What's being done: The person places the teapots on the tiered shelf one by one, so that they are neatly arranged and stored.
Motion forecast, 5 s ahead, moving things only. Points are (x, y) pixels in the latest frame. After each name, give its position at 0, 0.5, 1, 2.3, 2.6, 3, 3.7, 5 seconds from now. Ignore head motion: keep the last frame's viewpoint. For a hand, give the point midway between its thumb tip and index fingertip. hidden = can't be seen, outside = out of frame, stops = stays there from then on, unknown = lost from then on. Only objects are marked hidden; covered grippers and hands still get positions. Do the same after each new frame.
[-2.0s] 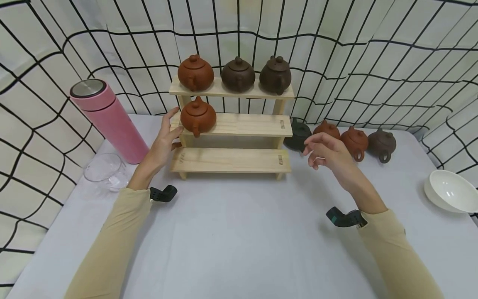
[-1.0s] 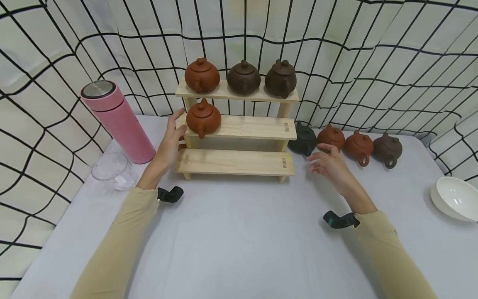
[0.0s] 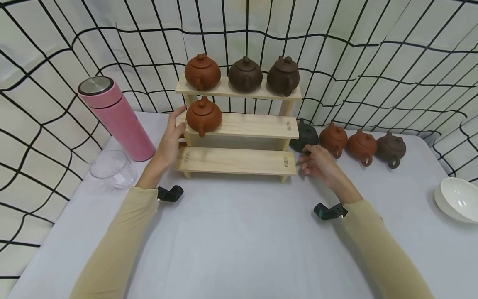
black clay teapot: (305, 137) (306, 137) (306, 137) (300, 134) (272, 130) (256, 123) (248, 120) (243, 122)
right hand: (293, 148) (296, 147) (300, 147) (309, 151) (282, 145) (264, 137) (247, 136) (227, 143)

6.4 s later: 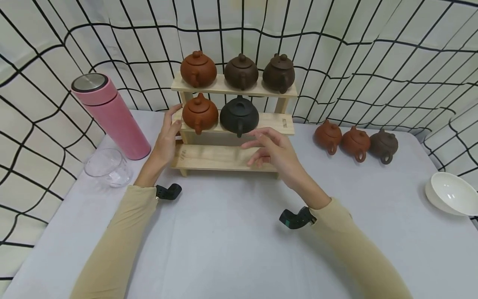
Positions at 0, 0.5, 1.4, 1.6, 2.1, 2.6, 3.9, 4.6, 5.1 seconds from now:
red clay teapot: (328, 135) (328, 135) (328, 135) (328, 135) (327, 134) (329, 136) (279, 119) stops
right hand: (243, 135) (299, 156) (325, 149) (320, 148) (318, 146) (323, 147) (281, 138) (270, 137) (267, 137)

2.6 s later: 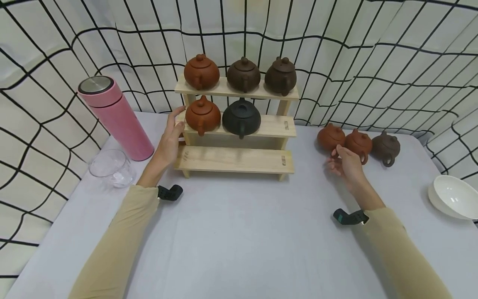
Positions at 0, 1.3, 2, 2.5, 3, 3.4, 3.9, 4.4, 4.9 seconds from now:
red clay teapot: (331, 138) (281, 121) stops
right hand: (324, 149) (283, 140) (271, 139) (269, 138) (273, 139) (267, 138) (270, 138) (305, 148) (363, 156)

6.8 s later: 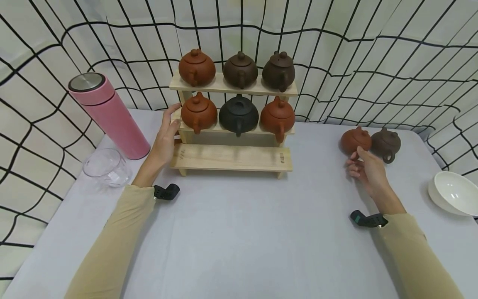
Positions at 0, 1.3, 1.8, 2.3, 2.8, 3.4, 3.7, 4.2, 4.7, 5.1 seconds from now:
red clay teapot: (356, 141) (267, 118) (220, 156) (223, 155) (214, 153) stops
right hand: (344, 152) (278, 149) (231, 177) (225, 174) (204, 178) (193, 177) (200, 175) (259, 179) (371, 154) (381, 157)

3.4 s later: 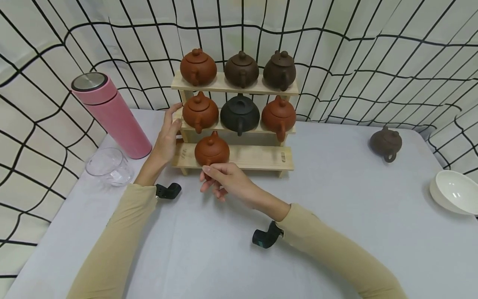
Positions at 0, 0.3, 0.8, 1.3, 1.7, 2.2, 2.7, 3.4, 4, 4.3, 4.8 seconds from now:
dark brown clay teapot: (385, 142) (385, 142) (385, 142) (385, 142) (385, 142) (385, 143) (385, 142) (379, 119) (329, 105) (282, 140) (259, 163)
right hand: (194, 176) (201, 174) (260, 178) (372, 153) (382, 156) (366, 151) (364, 149) (361, 137) (324, 141) (289, 171) (263, 186)

